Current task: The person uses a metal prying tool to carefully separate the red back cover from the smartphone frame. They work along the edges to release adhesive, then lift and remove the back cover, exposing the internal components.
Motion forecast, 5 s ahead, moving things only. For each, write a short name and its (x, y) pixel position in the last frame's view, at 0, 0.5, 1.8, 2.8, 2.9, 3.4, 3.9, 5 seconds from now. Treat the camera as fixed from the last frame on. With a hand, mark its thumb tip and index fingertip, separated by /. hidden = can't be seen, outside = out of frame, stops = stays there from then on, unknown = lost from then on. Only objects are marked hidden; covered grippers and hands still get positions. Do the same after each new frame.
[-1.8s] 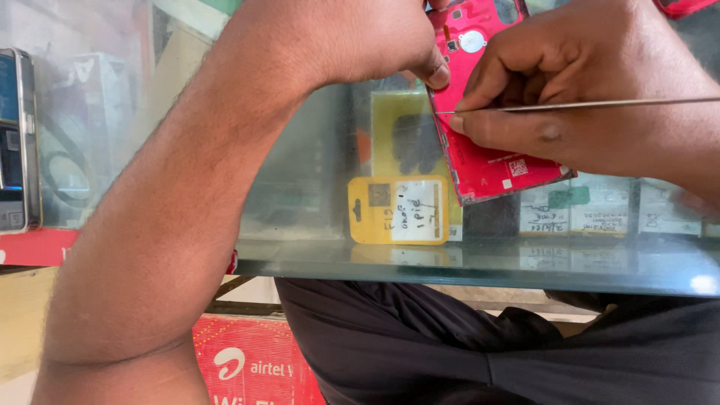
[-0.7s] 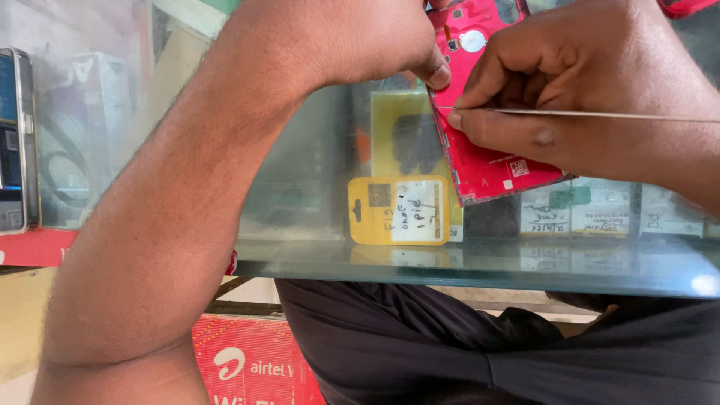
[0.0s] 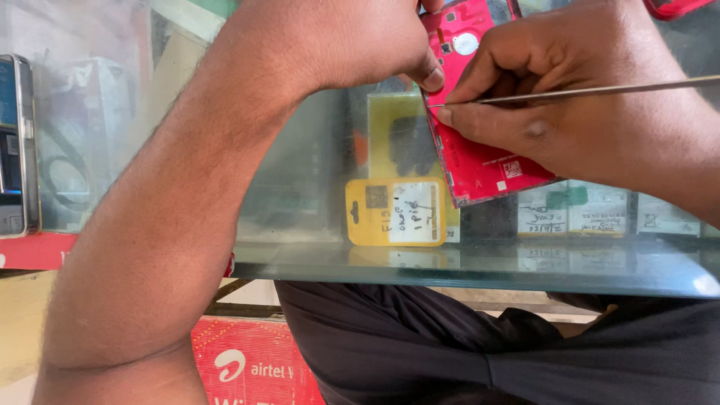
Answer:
thin metal prying tool: (579, 92) (599, 65) (581, 85) (581, 80) (582, 61) (583, 72) (582, 65) (602, 75)
left hand: (435, 82)/(424, 34) (429, 86)/(419, 26) (437, 51)/(434, 34) (435, 53)/(432, 33) (438, 44)/(439, 28) (435, 56)/(432, 36) (431, 57)/(424, 25) (424, 81)/(411, 23)
right hand: (456, 117)/(470, 111) (445, 99)/(457, 93) (455, 103)/(465, 99) (458, 103)/(465, 99) (457, 96)/(463, 96) (453, 99)/(463, 98) (456, 95)/(463, 101) (483, 93)/(476, 77)

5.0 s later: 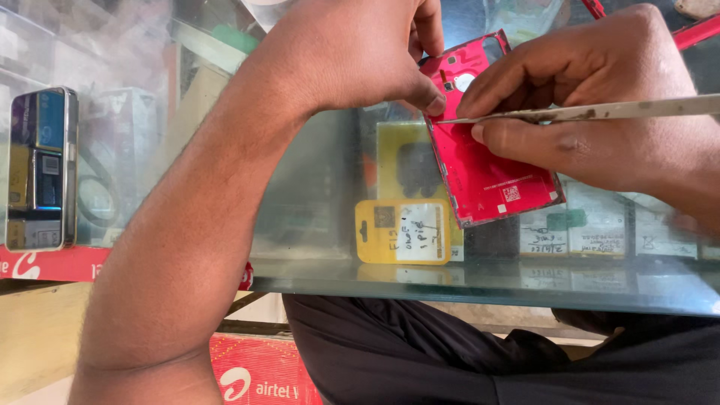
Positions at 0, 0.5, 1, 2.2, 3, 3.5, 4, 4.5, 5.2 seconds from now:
thin metal prying tool: (585, 111) (582, 96) (584, 90) (579, 92) (576, 97) (576, 95) (573, 98) stops
right hand: (483, 125)/(477, 111) (476, 139)/(474, 130) (475, 137)/(476, 129) (474, 138)/(472, 129) (479, 135)/(474, 125) (474, 135)/(471, 127) (475, 135)/(475, 127) (474, 137)/(474, 129) (468, 140)/(465, 131)

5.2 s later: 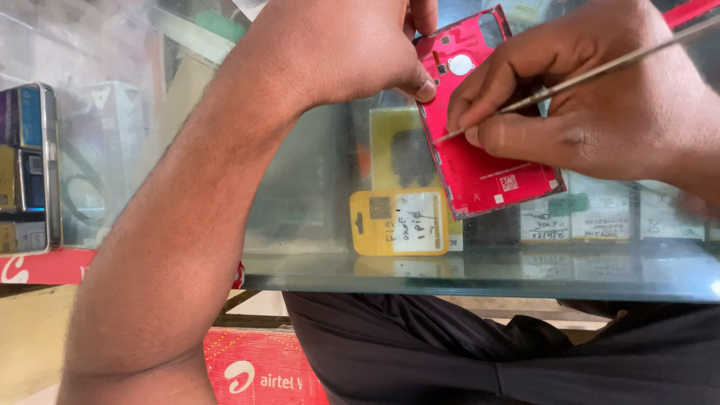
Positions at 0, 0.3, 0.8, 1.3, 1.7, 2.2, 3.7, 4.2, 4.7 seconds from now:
red phone back cover: (489, 114) (488, 113) (488, 112) (487, 114) (488, 113) (494, 124) (492, 155) (484, 139) (489, 125)
thin metal prying tool: (579, 79) (580, 85) (581, 92) (579, 87) (559, 59) (533, 22) outside (474, 41) (475, 36)
left hand: (426, 100)/(416, 41) (427, 102)/(416, 42) (427, 101)/(416, 36) (425, 102)/(416, 42) (428, 100)/(416, 47) (442, 86)/(434, 26) (542, 28)/outside (466, 106)/(481, 38) (466, 90)/(485, 23)
right hand: (465, 126)/(462, 116) (478, 133)/(476, 121) (476, 149)/(474, 137) (462, 154)/(455, 146) (490, 117)/(487, 108) outside/(489, 2) outside unknown

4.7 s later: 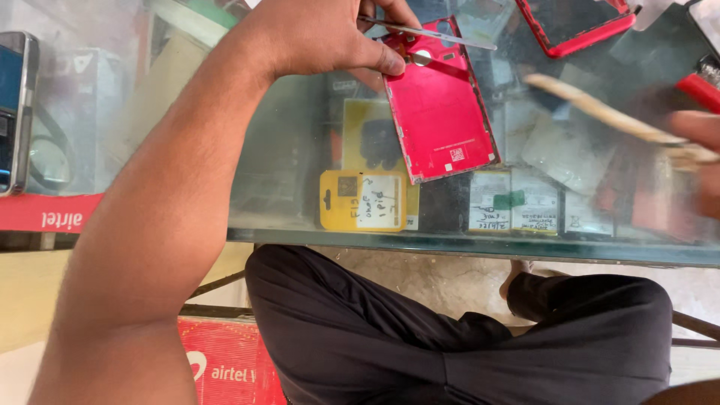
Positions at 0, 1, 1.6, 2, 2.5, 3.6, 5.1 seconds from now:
red phone back cover: (436, 104) (435, 99) (423, 104) (418, 103) (416, 107) (399, 88) (410, 121)
thin metal prying tool: (428, 33) (428, 41) (424, 11) (422, 19) (416, 21) outside outside
cream toothbrush: (641, 129) (478, 189) (459, 117) (425, 192) (572, 192) hidden (616, 73)
left hand: (420, 72)/(436, 26) (410, 58)/(420, 23) (398, 24)/(417, 9) (396, 22)/(404, 14) (383, 30)/(403, 12) outside (377, 69)/(370, 51)
right hand: (646, 165)/(640, 135) (510, 252)/(490, 221) (506, 173)/(500, 134) (437, 200)/(423, 154) (608, 251)/(600, 217) outside outside

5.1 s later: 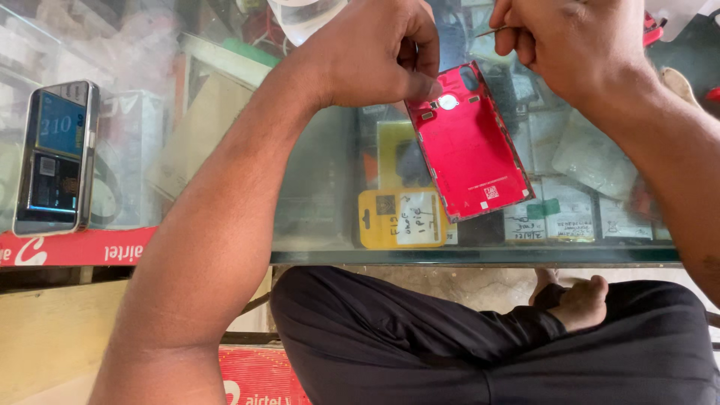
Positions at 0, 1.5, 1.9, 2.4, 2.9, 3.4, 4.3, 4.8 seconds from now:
red phone back cover: (467, 142) (442, 149) (463, 114) (461, 118) (449, 131) (446, 155) (443, 162) (443, 170)
thin metal prying tool: (495, 30) (575, 44) (599, 73) (603, 78) (690, 48) (618, 182) (525, 193) (523, 193)
left hand: (434, 96)/(427, 80) (440, 95)/(440, 70) (469, 49)/(462, 20) (443, 88)/(431, 63) (444, 99)/(447, 69) (452, 116)/(439, 88) (445, 104)/(422, 111) (444, 106)/(424, 115)
right hand: (514, 14)/(498, 27) (496, 44)/(491, 43) (491, 80)/(525, 63) (487, 87)/(529, 74) outside/(538, 32) (510, 142)/(512, 131) (472, 150)/(486, 144) (475, 149)/(491, 143)

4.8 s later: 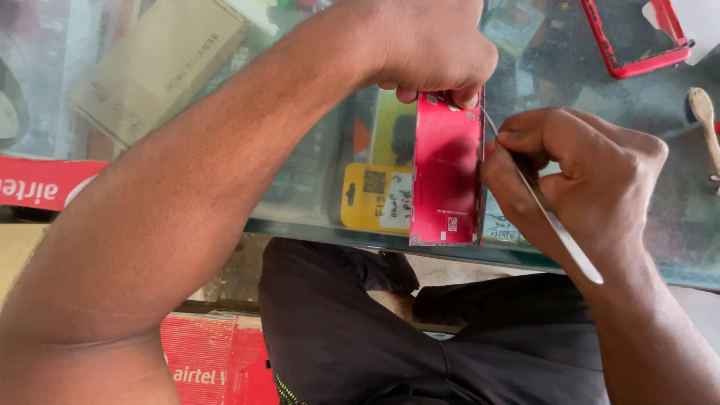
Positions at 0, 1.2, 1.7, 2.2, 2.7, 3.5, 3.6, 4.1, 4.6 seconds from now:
thin metal prying tool: (541, 202) (566, 195) (546, 196) (567, 191) (571, 186) (571, 189) (569, 190) (572, 180) (560, 193)
left hand: (465, 88)/(440, 94) (462, 88)/(434, 101) (465, 91)/(436, 105) (465, 91)/(433, 104) (464, 92)/(430, 106) stops
right hand: (498, 144)/(517, 141) (510, 134)/(522, 132) (502, 139)/(518, 142) (514, 133)/(524, 134) (516, 129)/(528, 131) (512, 132)/(523, 135) (509, 134)/(522, 134) (513, 125)/(523, 124) (502, 138)/(521, 134)

